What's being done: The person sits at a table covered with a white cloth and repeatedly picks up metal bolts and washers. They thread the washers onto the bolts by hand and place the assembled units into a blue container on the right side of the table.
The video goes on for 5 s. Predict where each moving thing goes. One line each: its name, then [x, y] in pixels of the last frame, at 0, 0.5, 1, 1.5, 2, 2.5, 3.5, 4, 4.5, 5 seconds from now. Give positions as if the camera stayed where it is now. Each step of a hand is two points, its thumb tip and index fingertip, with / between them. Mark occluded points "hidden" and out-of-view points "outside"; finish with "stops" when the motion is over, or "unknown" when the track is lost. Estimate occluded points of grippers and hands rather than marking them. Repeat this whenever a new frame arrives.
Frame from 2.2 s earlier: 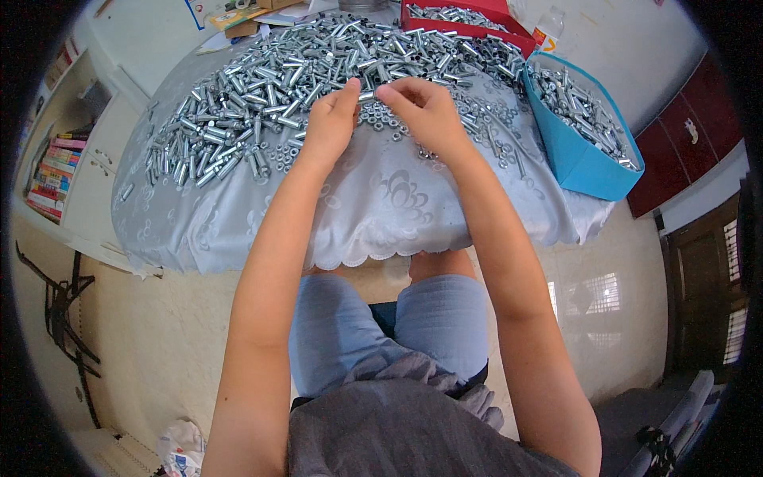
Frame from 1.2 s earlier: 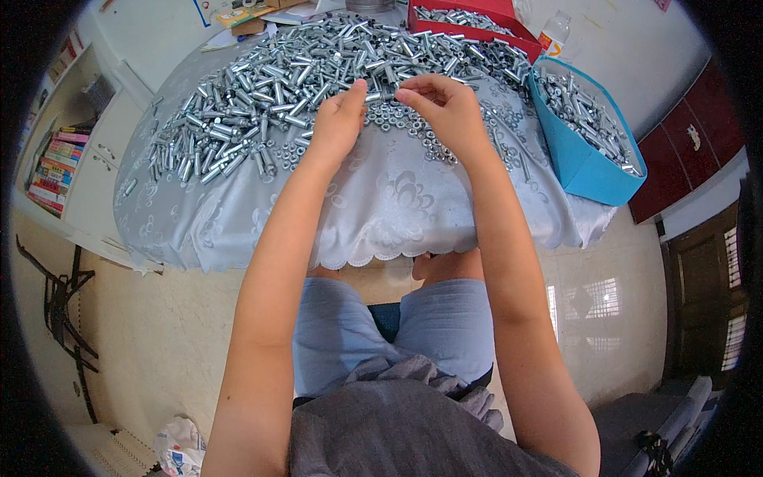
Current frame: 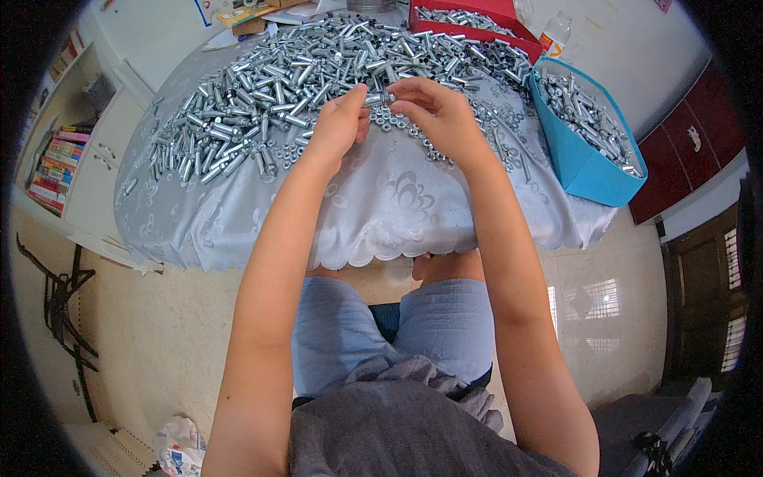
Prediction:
silver sleeve anchor bolt: [374, 100] [374, 100] [377, 102] [380, 104] [380, 105] [381, 106] [383, 108] [384, 108] [395, 149] hidden
right hand: [397, 104]/[393, 93] [387, 106]/[392, 99] [394, 110]/[400, 101] [394, 110]/[400, 108] [392, 109]/[401, 117] [395, 109]/[402, 115] [389, 114]/[400, 129] [390, 104]/[403, 134] [444, 63]/[422, 85] [449, 64]/[432, 81]

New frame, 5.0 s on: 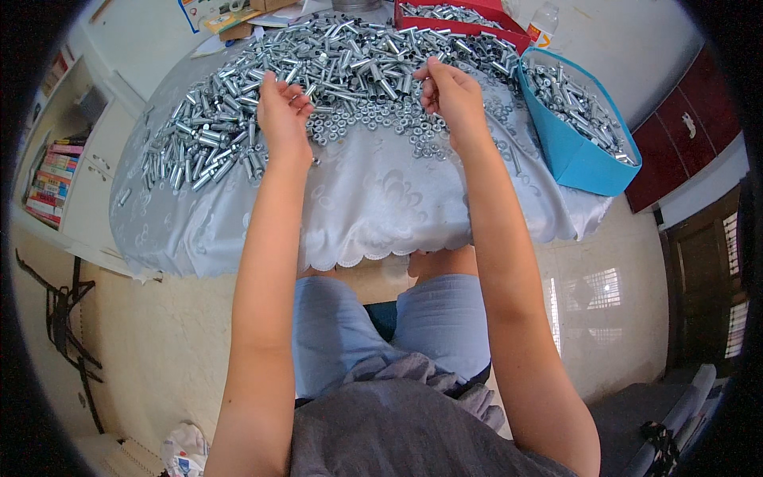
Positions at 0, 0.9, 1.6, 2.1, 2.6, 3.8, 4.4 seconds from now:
silver metal anchor sleeve: hidden [325, 110] [356, 100] [356, 87] [360, 97] [381, 102] [385, 99]
left hand: [274, 75]/[291, 84] [322, 124]/[320, 103] [346, 101]/[341, 95] [339, 92]/[338, 87] [349, 94]/[354, 87] [372, 104]/[367, 102] [378, 108]/[373, 99]
right hand: [433, 59]/[416, 77] [439, 88]/[438, 86] [441, 116]/[437, 106] [443, 117]/[444, 111] [434, 120]/[437, 109] [412, 72]/[407, 64] [396, 85]/[393, 77]

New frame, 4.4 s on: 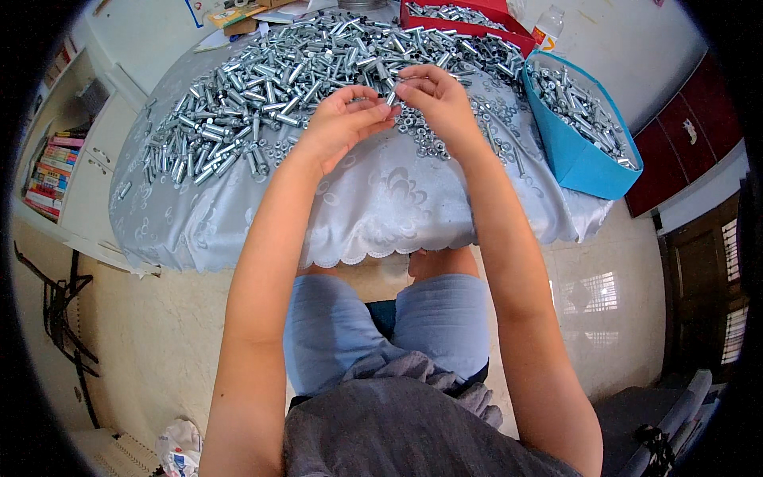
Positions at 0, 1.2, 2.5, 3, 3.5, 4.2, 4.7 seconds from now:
silver metal anchor sleeve: [391, 98] [357, 95] [336, 88] [337, 88] [338, 89] [346, 93] [353, 98]
left hand: [384, 107]/[378, 98] [345, 73]/[342, 112] [323, 75]/[329, 102] [322, 75]/[328, 105] [324, 74]/[329, 103] [336, 76]/[341, 109] [342, 81]/[347, 114]
right hand: [403, 85]/[400, 76] [408, 79]/[404, 86] [468, 108]/[470, 96] [452, 98]/[452, 84] [444, 95]/[447, 93] [388, 111]/[396, 107] [387, 95]/[389, 108]

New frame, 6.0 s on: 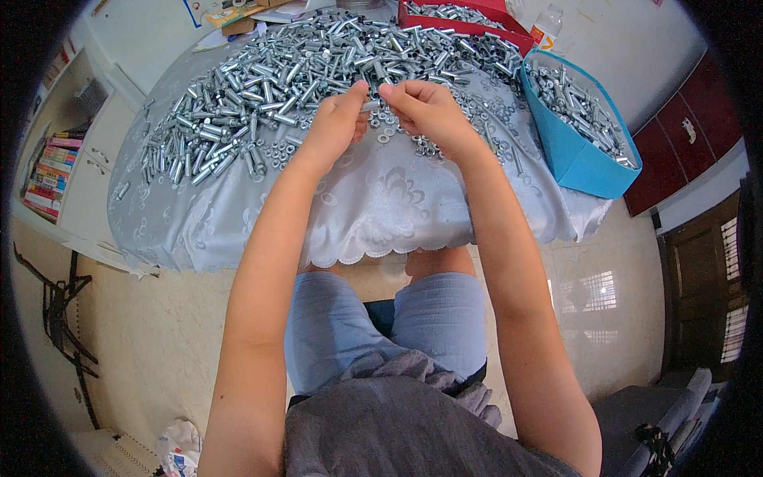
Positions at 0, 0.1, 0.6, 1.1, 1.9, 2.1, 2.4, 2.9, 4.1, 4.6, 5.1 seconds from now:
silver metal anchor sleeve: [370, 105] [370, 108] [352, 96] [352, 98] [356, 99] [356, 100] [356, 100] [367, 104] [363, 106] [358, 98] [352, 97]
small spring washer: hidden hidden hidden hidden hidden hidden [410, 114] [386, 91] [378, 102] hidden hidden
left hand: [364, 81]/[368, 109] [368, 84]/[369, 112] [349, 75]/[335, 111] [353, 80]/[342, 106] [353, 80]/[342, 110] [354, 81]/[344, 110] [355, 81]/[345, 111] [362, 83]/[350, 118] [360, 83]/[353, 116] [352, 80]/[345, 112] [346, 82]/[340, 110]
right hand: [383, 87]/[393, 113] [380, 90]/[388, 115] [413, 129]/[421, 122] [410, 135]/[417, 127] [416, 131]/[422, 127] [412, 127]/[417, 123] [413, 121]/[418, 118] [389, 91]/[385, 99] [374, 109]/[381, 100] [383, 94]/[385, 91] [402, 121]/[407, 117]

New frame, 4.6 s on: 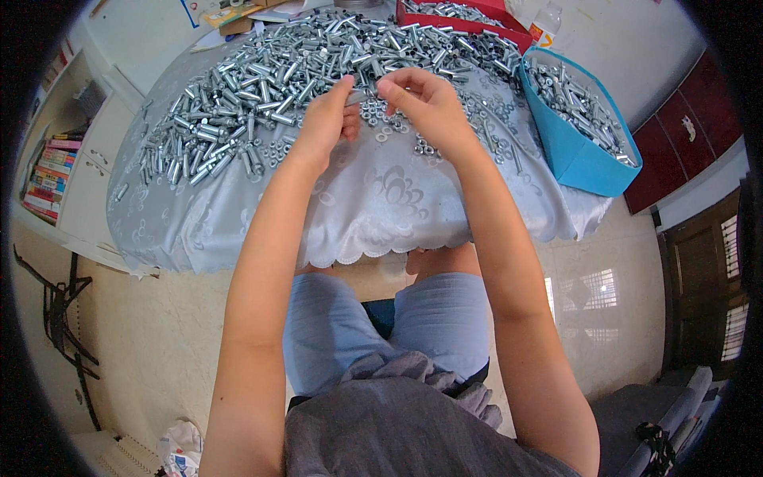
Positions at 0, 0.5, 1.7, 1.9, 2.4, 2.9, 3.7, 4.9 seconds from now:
right hand: [382, 93]/[383, 89] [401, 119]/[406, 115] [386, 89]/[381, 98] [384, 91]/[379, 97] [375, 114]/[378, 105] [373, 114]/[380, 96] [376, 115]/[381, 107] [371, 114]/[382, 128]

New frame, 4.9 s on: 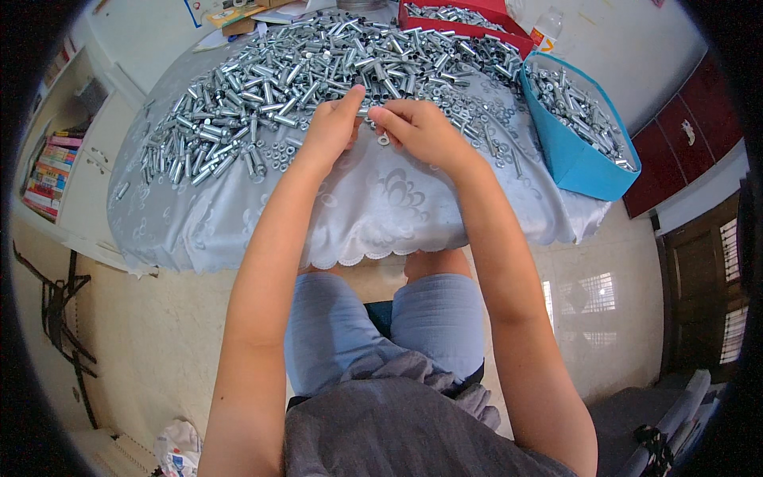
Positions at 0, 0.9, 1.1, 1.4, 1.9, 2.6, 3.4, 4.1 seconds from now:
silver metal anchor sleeve: [362, 112] [360, 105] [363, 106] [365, 107] [364, 105] [376, 110] [409, 101] hidden
left hand: [362, 89]/[355, 121] [345, 83]/[350, 114] [350, 83]/[352, 115] [352, 84]/[355, 116] [350, 82]/[351, 111] [362, 89]/[356, 105] [310, 71]/[325, 100] [338, 102]/[331, 86]
right hand: [374, 117]/[384, 131] [372, 112]/[383, 122] [374, 114]/[382, 129] [376, 111]/[386, 131] [376, 102]/[386, 123] [385, 91]/[399, 127] [405, 79]/[412, 88] [426, 83]/[425, 77]

